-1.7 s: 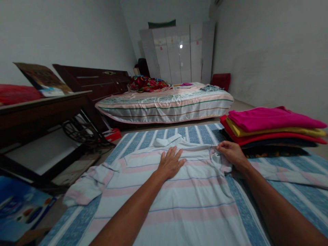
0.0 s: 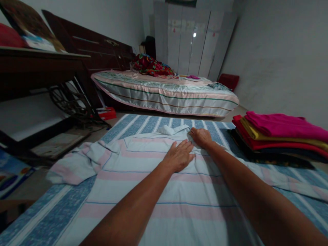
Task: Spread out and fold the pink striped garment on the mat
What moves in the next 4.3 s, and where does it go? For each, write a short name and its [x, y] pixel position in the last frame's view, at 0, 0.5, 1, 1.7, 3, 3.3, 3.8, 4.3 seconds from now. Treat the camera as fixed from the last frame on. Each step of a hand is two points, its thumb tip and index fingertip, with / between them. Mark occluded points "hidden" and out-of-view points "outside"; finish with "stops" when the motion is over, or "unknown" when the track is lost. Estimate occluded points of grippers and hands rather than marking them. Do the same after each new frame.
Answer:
pink striped long-sleeve shirt: [165, 191] [164, 188] [163, 188] [167, 188] [166, 240] outside outside outside
left hand: [194, 156]/[195, 147] [196, 156]/[195, 146] [196, 156]/[194, 146] [195, 155]/[193, 145] [206, 214]/[192, 183] outside/[198, 216] outside/[156, 240] outside/[152, 232]
right hand: [190, 133]/[192, 133] [198, 138]/[202, 139] [202, 137]/[203, 137] [226, 161]/[220, 159] outside/[242, 233] outside outside outside/[240, 230]

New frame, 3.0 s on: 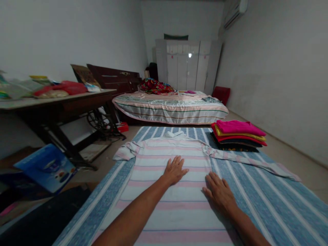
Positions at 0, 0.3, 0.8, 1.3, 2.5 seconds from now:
pink striped long-sleeve shirt: [170, 181] [170, 186] [171, 190] [169, 188] [170, 180]
left hand: [188, 170]/[184, 161] [189, 185]/[185, 172] [169, 191]/[166, 179] [167, 189]/[164, 176] [184, 168]/[179, 158]
right hand: [204, 190]/[206, 179] [206, 206]/[208, 191] [207, 200]/[209, 187] [202, 192]/[206, 179] [199, 189]/[205, 177]

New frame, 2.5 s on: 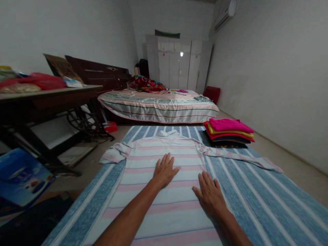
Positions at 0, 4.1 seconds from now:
pink striped long-sleeve shirt: [164, 181] [162, 167]
left hand: [179, 168]/[173, 158] [189, 137]/[187, 139]

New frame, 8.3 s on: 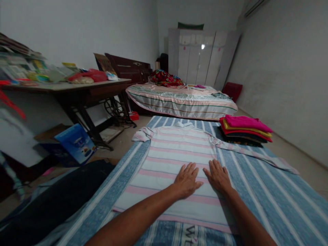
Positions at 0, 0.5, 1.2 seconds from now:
left hand: [203, 182]/[199, 169] [188, 176]/[183, 164] [186, 194]/[181, 176]
right hand: [205, 171]/[210, 162] [210, 182]/[214, 171] [207, 210]/[212, 190]

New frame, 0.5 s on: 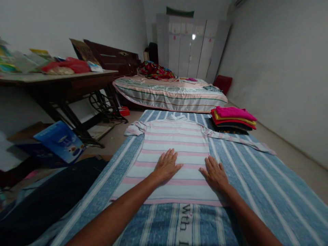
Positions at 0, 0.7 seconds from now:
left hand: [182, 165]/[177, 154] [180, 180]/[176, 166]
right hand: [202, 169]/[206, 159] [199, 192]/[204, 175]

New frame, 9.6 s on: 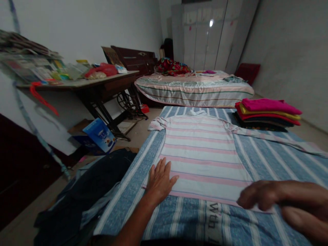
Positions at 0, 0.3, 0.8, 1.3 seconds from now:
left hand: [176, 177]/[170, 164] [191, 167]/[186, 154] [198, 161]/[191, 149] [199, 152]/[191, 143]

